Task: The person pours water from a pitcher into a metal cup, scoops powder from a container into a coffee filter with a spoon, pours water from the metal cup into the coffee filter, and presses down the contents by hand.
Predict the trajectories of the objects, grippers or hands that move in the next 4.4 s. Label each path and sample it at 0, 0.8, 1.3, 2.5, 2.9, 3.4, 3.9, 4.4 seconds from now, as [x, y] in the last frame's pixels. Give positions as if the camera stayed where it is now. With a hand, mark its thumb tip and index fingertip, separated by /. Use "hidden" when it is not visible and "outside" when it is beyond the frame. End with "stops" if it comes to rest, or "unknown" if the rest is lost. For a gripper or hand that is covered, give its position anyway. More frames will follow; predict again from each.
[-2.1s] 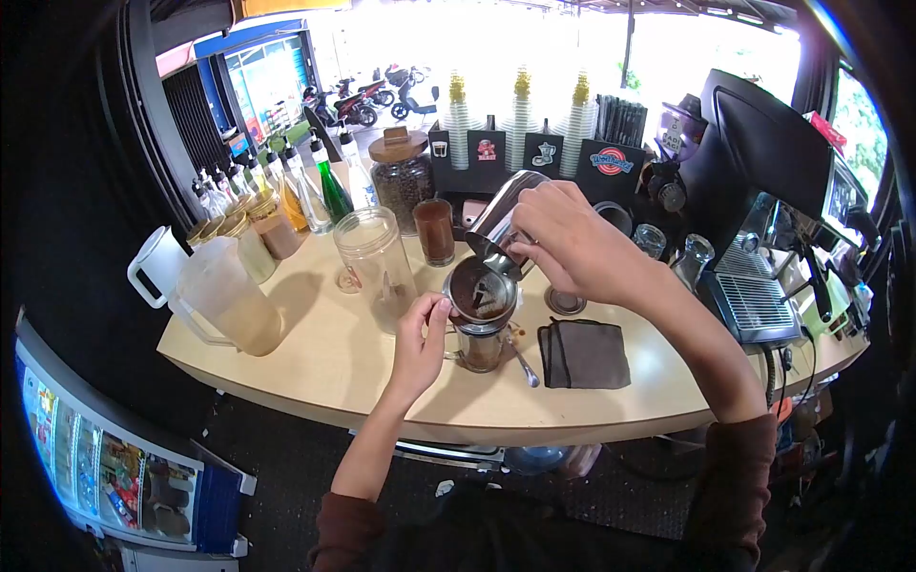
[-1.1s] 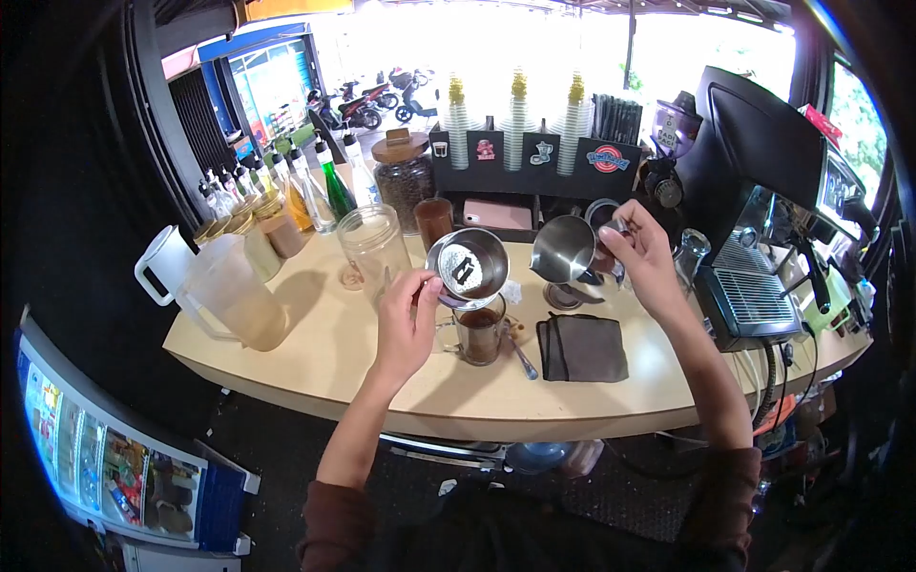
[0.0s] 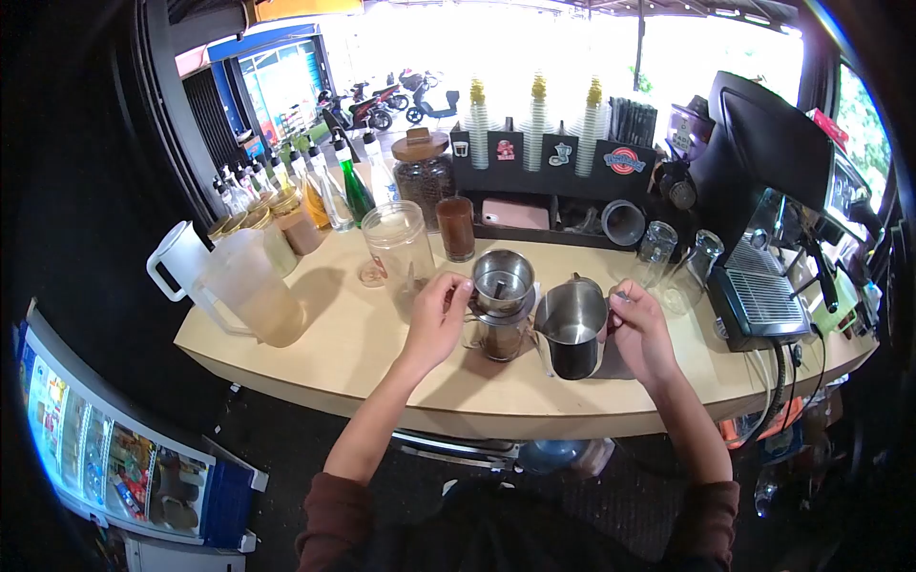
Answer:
small steel milk jug: [574, 327] [340, 342] [341, 341] [376, 348] [376, 348] [376, 348] [377, 348] [362, 338]
large translucent plastic pitcher: [250, 289] [238, 288] [250, 282] [295, 291] [302, 295] [301, 297] [304, 298] [292, 292]
left hand: [467, 285]/[467, 290] [213, 292]/[213, 287] [203, 256]/[226, 243] [275, 253]/[298, 246] [286, 261]/[307, 254] [279, 263]/[303, 255] [282, 266]/[302, 257] [252, 260]/[275, 248]
right hand: [615, 295]/[617, 303] [364, 317]/[371, 324] [363, 329]/[369, 335] [401, 339]/[409, 344] [401, 342]/[409, 347] [400, 342]/[409, 346] [403, 342]/[409, 348] [386, 327]/[392, 337]

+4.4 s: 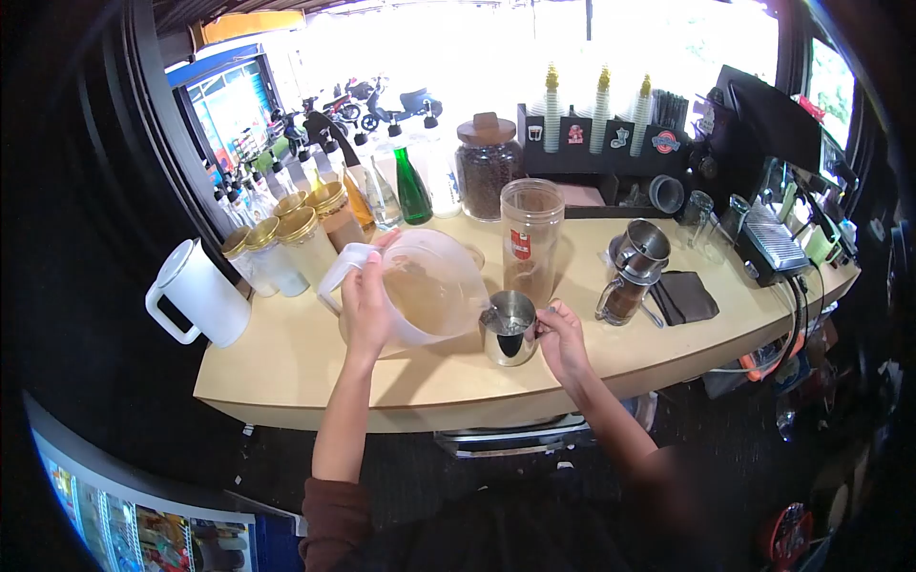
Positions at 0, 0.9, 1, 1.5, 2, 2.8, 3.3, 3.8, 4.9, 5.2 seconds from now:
small steel milk jug: [510, 327] [502, 319] [525, 319] [686, 303] [716, 231] [698, 208] [697, 204] [704, 246] [706, 276] [704, 275]
steel drip coffee filter: [643, 250] [643, 250] [643, 250] [643, 250] [647, 250] [651, 252] [649, 248] [650, 227] [648, 245] [652, 246]
large translucent plastic pitcher: [419, 290] [325, 294] stops
left hand: [375, 253]/[397, 236] [276, 305]/[282, 283] [313, 328]/[284, 316] [626, 288]/[605, 232] [665, 270]/[631, 223] [667, 273]/[636, 225] [665, 270]/[631, 223] [663, 253]/[631, 201] [656, 271]/[625, 220] [660, 275]/[627, 221]
right hand: [539, 309]/[548, 318] [537, 294]/[548, 304] [561, 298]/[569, 306] [708, 290]/[715, 294] [729, 220]/[735, 222] [700, 191]/[709, 192] [703, 185]/[711, 185] [713, 231]/[721, 234] [724, 263]/[717, 262] [736, 253]/[731, 244]

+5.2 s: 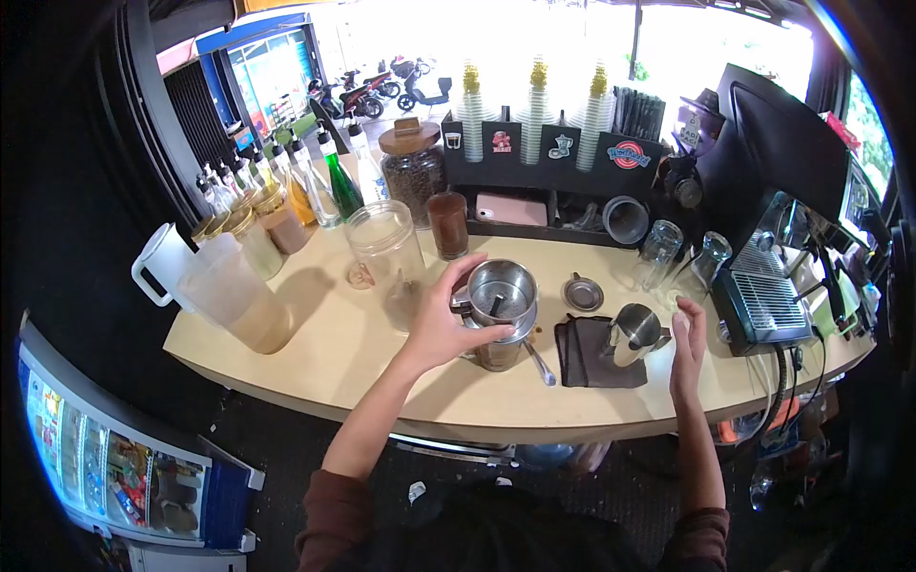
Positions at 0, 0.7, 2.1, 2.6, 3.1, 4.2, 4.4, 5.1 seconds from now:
tall clear powder container: [389, 262] [400, 258] [402, 303] [404, 305] [403, 303] [393, 293] [389, 289] [408, 269]
white plastic spoon: hidden hidden hidden hidden hidden [346, 285] [368, 266] [558, 269]
left hand: [511, 333]/[485, 258] [415, 322]/[394, 274] [361, 345]/[359, 286] [362, 348]/[359, 286] [362, 347]/[358, 286] [364, 351]/[356, 289] [369, 349]/[356, 286] [436, 337]/[405, 289]
right hand: [677, 317]/[678, 302] [407, 298]/[399, 271] [355, 326]/[354, 318] [356, 329]/[353, 316] [353, 330]/[350, 314] [356, 286]/[362, 289] [384, 268]/[393, 270] [582, 286]/[575, 268]

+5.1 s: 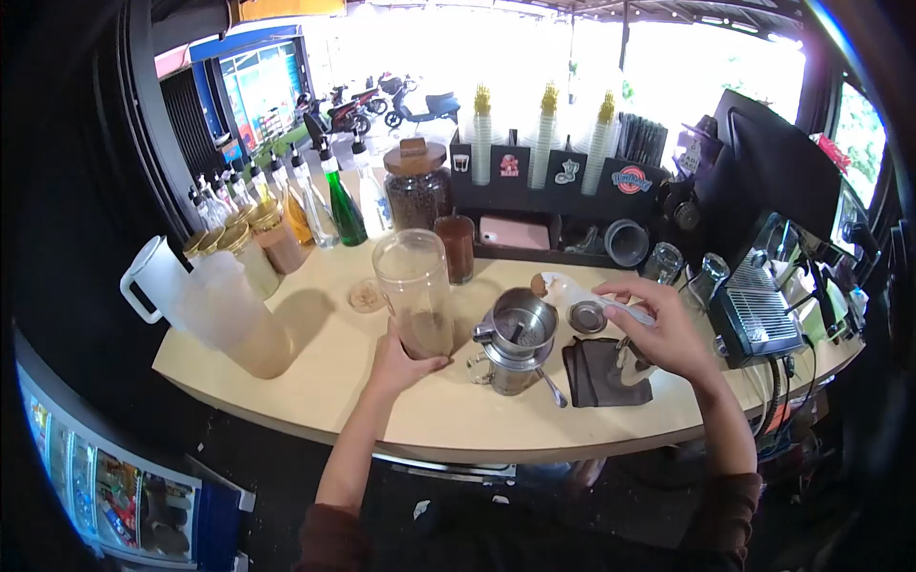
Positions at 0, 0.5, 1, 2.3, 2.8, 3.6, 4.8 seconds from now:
left hand: [448, 363]/[413, 314] [444, 362]/[417, 312] [441, 361]/[429, 324] [440, 359]/[430, 319] [440, 356]/[427, 321] [442, 358]/[421, 315] [415, 351]/[373, 308]
right hand: [608, 314]/[599, 296] [608, 325]/[599, 310] [606, 310]/[597, 293] [594, 307]/[585, 291] [598, 327]/[587, 306] [595, 322]/[583, 304] [630, 296]/[634, 274]

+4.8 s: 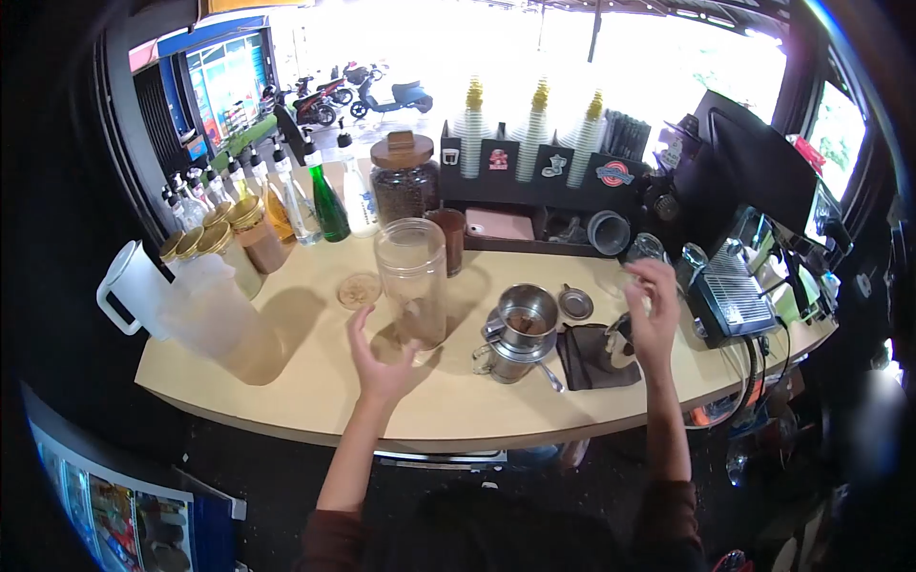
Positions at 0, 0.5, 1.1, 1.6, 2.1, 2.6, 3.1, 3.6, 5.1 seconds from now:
small steel milk jug: [620, 343] [627, 339] [626, 340] [621, 339] [611, 302] [595, 286] stops
left hand: [417, 346]/[372, 306] [523, 358]/[481, 297] [514, 355]/[504, 296] stops
right hand: [627, 287]/[631, 267] [659, 332]/[655, 326] [654, 333]/[652, 344] [651, 325]/[655, 335] [649, 278]/[657, 292] [630, 262]/[643, 270] [620, 259]/[633, 262] stops

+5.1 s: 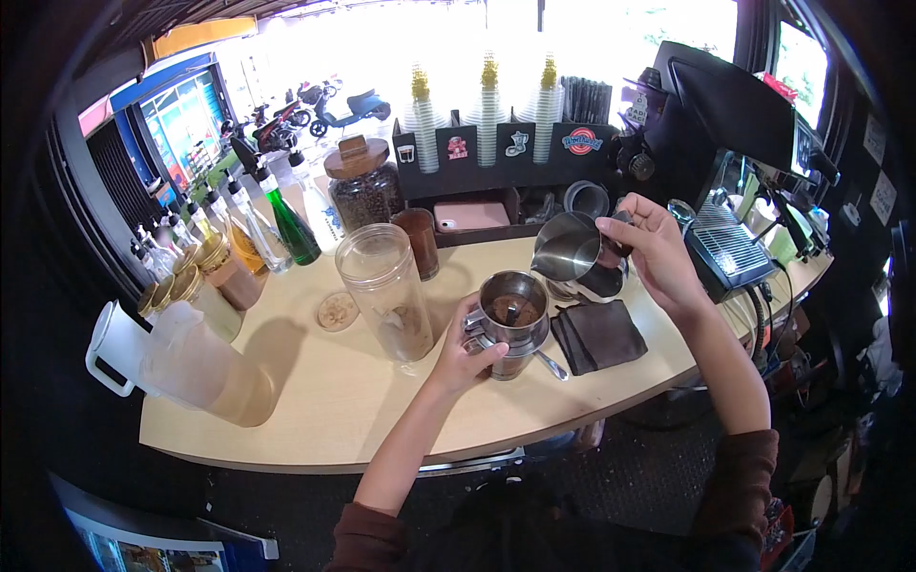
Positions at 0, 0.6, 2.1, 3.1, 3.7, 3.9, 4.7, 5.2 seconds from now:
small steel milk jug: [577, 256] [569, 249] [618, 317] hidden [650, 310] stops
metal teaspoon: [551, 363] [551, 363] [551, 363] [586, 277] [531, 292] [521, 294] [531, 300] [530, 299]
left hand: [507, 348]/[488, 293] [507, 348]/[490, 292] [503, 347]/[484, 293] [516, 343]/[472, 272] [531, 338]/[498, 268] [522, 332]/[497, 261] [512, 347]/[514, 269] [505, 346]/[519, 265]
right hand: [601, 222]/[620, 222] [586, 211]/[605, 213] [647, 300]/[650, 309] [613, 301]/[607, 290] [558, 310]/[551, 286] [553, 322]/[544, 300] [568, 315]/[561, 306] [564, 320]/[560, 311]

